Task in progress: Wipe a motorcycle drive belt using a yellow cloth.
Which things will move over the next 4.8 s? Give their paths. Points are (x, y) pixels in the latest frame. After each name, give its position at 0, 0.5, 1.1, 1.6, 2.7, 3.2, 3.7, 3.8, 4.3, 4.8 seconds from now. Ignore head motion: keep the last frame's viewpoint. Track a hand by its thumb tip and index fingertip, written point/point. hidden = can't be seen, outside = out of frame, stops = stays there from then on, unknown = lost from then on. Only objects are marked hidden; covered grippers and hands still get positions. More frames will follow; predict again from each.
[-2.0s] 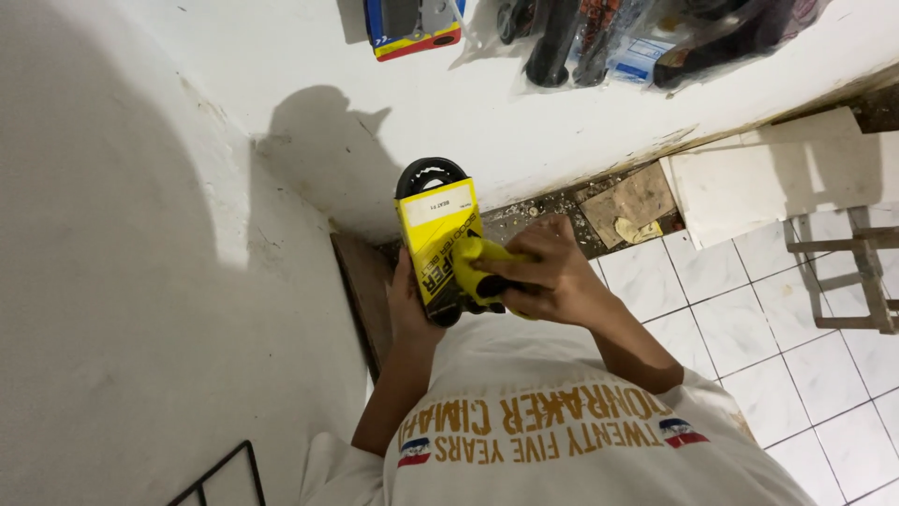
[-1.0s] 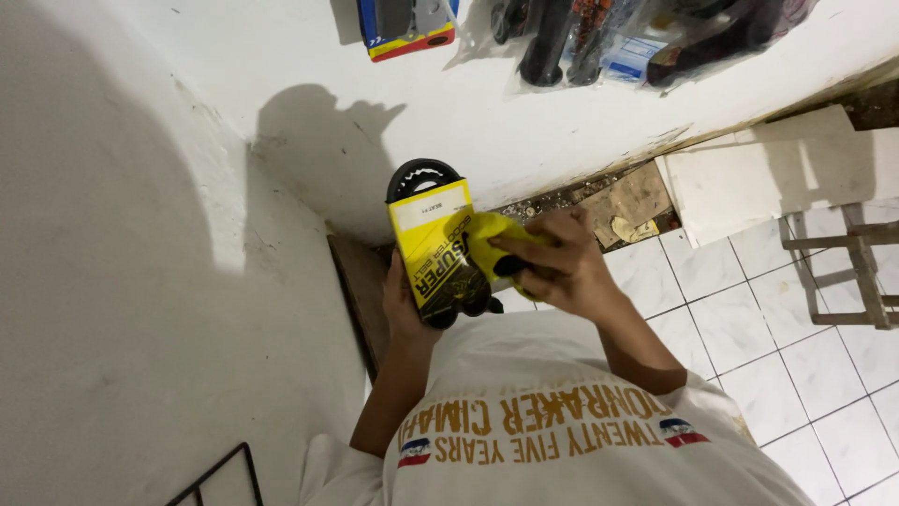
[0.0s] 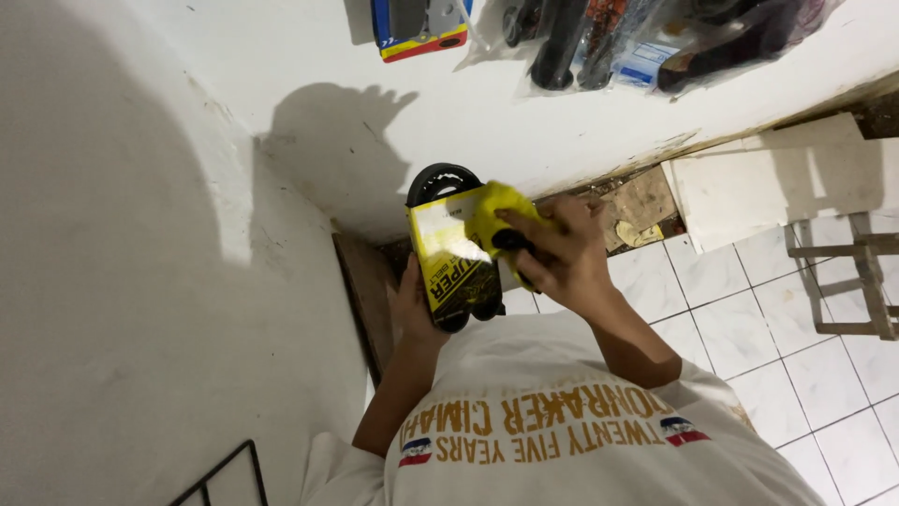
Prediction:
yellow cloth with black edging: (500, 222) (495, 229) (455, 306) (461, 287) (446, 289) (454, 271) (461, 243) (499, 192) (496, 200) (479, 216)
right hand: (508, 257)/(500, 226) (498, 276)/(490, 239) (471, 328)/(450, 311) (476, 314)/(458, 292) (461, 319)/(441, 293) (460, 292)/(443, 271) (455, 276)/(451, 247) (494, 233)/(501, 183) (497, 225)/(506, 172) (485, 233)/(497, 187)

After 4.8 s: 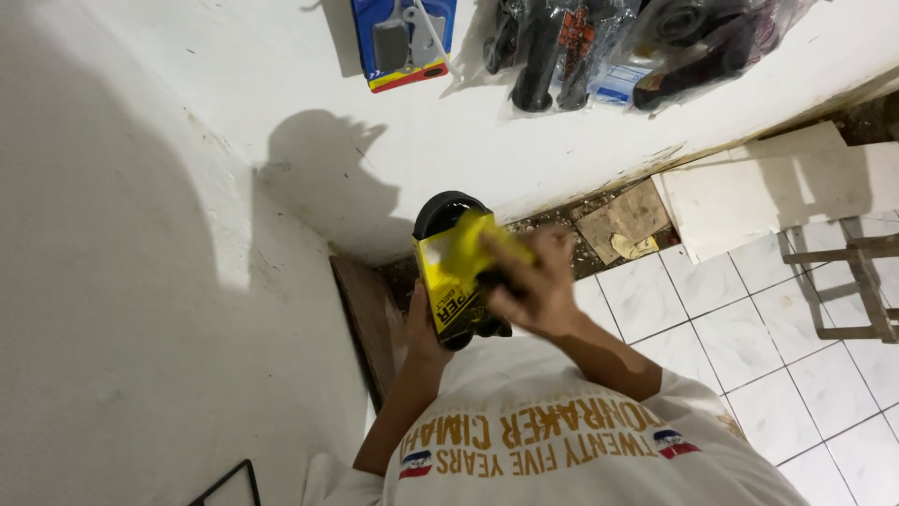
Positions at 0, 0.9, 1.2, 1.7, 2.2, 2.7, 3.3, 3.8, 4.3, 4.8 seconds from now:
black drive belt in yellow cardboard sleeve: (457, 270) (468, 280) (468, 281) (467, 282) (470, 272) (467, 272) (468, 286) (470, 283) stops
yellow cloth with black edging: (478, 249) (494, 231) (486, 234) (480, 225) hidden hidden (470, 229) (478, 222) (484, 224) (481, 236)
left hand: (418, 283)/(447, 262) (433, 290)/(463, 262) (431, 288)/(460, 261) (429, 290)/(461, 265) (424, 280)/(471, 259) (423, 282)/(462, 261) (428, 292)/(461, 267) (436, 293)/(459, 266) (445, 295)/(467, 266) (444, 292)/(469, 269)
right hand: (484, 265)/(493, 221) (500, 258)/(510, 206) (487, 284)/(480, 234) (486, 261)/(482, 211) outside outside (479, 259)/(483, 208) (480, 257)/(491, 213) (485, 263)/(491, 219) (478, 275)/(486, 237)

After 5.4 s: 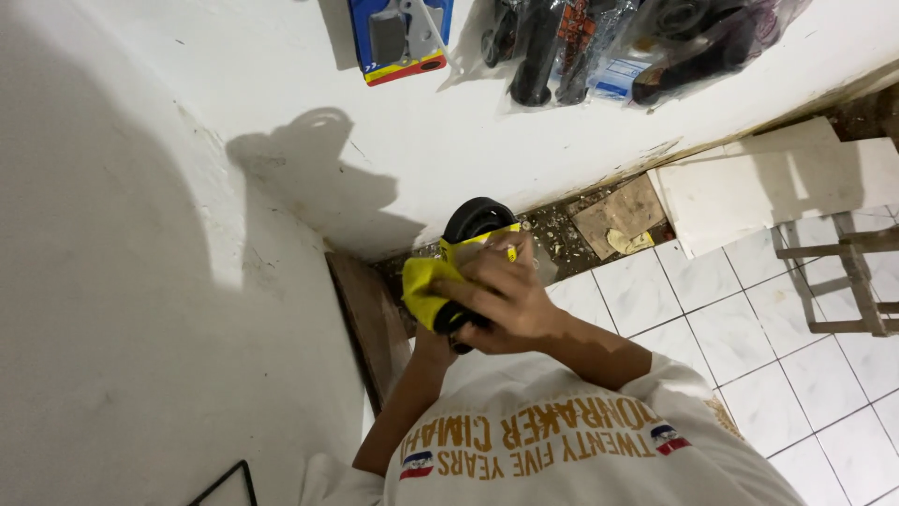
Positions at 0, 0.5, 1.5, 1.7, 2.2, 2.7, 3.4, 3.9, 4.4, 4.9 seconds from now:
black drive belt in yellow cardboard sleeve: (475, 273) (470, 269) (473, 277) (470, 279) (473, 275) (464, 271) (455, 265) (466, 271) stops
yellow cloth with black edging: (435, 291) (429, 305) (473, 251) (493, 240) (467, 278) (488, 242) (539, 224) (501, 260) (515, 259) (513, 267)
left hand: (442, 284)/(461, 269) (434, 285)/(454, 275) (435, 287)/(462, 260) (435, 288)/(463, 265) (433, 288)/(457, 263) (440, 285)/(454, 264) (422, 276)/(435, 248) (446, 278)/(460, 260) (450, 279)/(448, 251) (449, 287)/(449, 266)
right hand: (452, 318)/(442, 282) (428, 329)/(431, 298) (485, 285)/(474, 247) (502, 280)/(496, 235) (478, 310)/(466, 273) (465, 296)/(496, 223) (571, 199)/(562, 176) (506, 232)/(512, 205) (524, 233)/(533, 216) (519, 227)/(533, 211)

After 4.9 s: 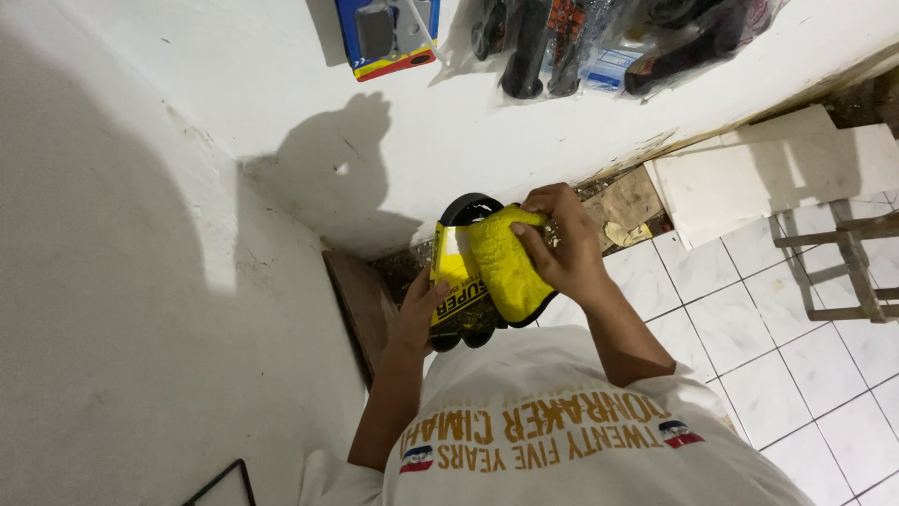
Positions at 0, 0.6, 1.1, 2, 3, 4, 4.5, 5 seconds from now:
black drive belt in yellow cardboard sleeve: (462, 271) (465, 268) (453, 257) (451, 256) (447, 255) (455, 253) (456, 257) (449, 255)
yellow cloth with black edging: (508, 263) (506, 257) (468, 262) (468, 263) (469, 258) (471, 268) (477, 269) (469, 265)
left hand: (446, 284)/(446, 264) (452, 278)/(448, 254) (439, 277)/(440, 247) (462, 283)/(448, 250) (430, 282)/(437, 247) (473, 291)/(451, 254) (460, 289)/(451, 250) (422, 276)/(436, 245)
right hand: (514, 223)/(528, 206) (518, 216)/(513, 201) (471, 304)/(473, 259) (496, 272)/(496, 248) (480, 298)/(460, 282) (499, 284)/(475, 273) (477, 301)/(488, 248) (456, 310)/(480, 254)

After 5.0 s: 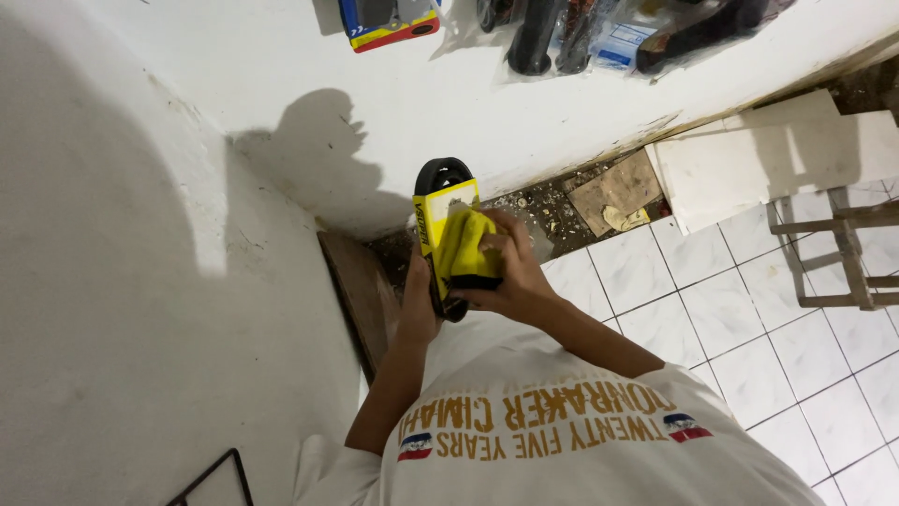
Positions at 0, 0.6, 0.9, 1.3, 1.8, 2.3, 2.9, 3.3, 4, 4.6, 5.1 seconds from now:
black drive belt in yellow cardboard sleeve: (448, 238) (446, 241) (447, 240) (450, 241) (470, 252) (472, 256) (475, 258) (477, 260) (474, 260) (474, 253) (475, 262)
yellow cloth with black edging: (469, 249) (487, 234) (484, 238) (500, 233) (481, 250) (504, 224) (510, 223) (523, 212) (526, 206) (460, 285) (511, 225)
left hand: (420, 259)/(434, 227) (421, 265)/(426, 229) (423, 265)/(428, 227) (421, 262)/(430, 227) (435, 263)/(449, 238) (443, 271)/(451, 246) (445, 271)/(455, 247) (446, 272)/(459, 250) (444, 275)/(458, 254) (445, 277)/(456, 259) (444, 276)/(457, 251)
right hand: (455, 295)/(480, 238) (487, 258)/(495, 221) (459, 281)/(496, 220) (505, 252)/(506, 212) (506, 272)/(489, 243) (520, 246)/(512, 217) (521, 248)/(514, 222) (528, 234)/(529, 201) (531, 229)/(536, 198) (459, 304)/(459, 283) (517, 255)/(522, 211)

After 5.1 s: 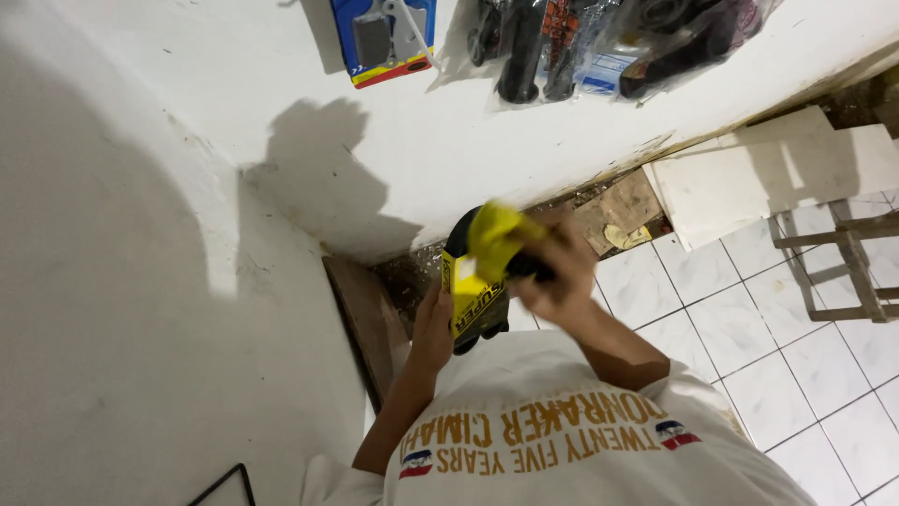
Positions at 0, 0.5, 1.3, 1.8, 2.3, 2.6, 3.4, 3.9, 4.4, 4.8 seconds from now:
black drive belt in yellow cardboard sleeve: (475, 280) (475, 281) (480, 284) (471, 282) (479, 278) (465, 279) (469, 281) (473, 273) (467, 271) (460, 261)
yellow cloth with black edging: (503, 242) (503, 244) (514, 243) (525, 239) (476, 275) (524, 237) (522, 229) (458, 296) (451, 319) (457, 310)
left hand: (445, 294)/(457, 270) (443, 295)/(457, 275) (448, 295)/(457, 276) (434, 294)/(453, 273) (446, 293)/(455, 267) (427, 294)/(448, 267) (433, 293)/(450, 268) (459, 297)/(461, 270) (460, 297)/(453, 259) (419, 277)/(444, 262)
right hand: (509, 269)/(513, 228) (505, 268)/(509, 242) (520, 269)/(523, 234) (536, 266)/(538, 228) (481, 301)/(479, 275) (535, 265)/(538, 228) (529, 256)/(533, 219) (457, 314)/(457, 294) (456, 333)/(454, 318) (457, 338)/(456, 311)

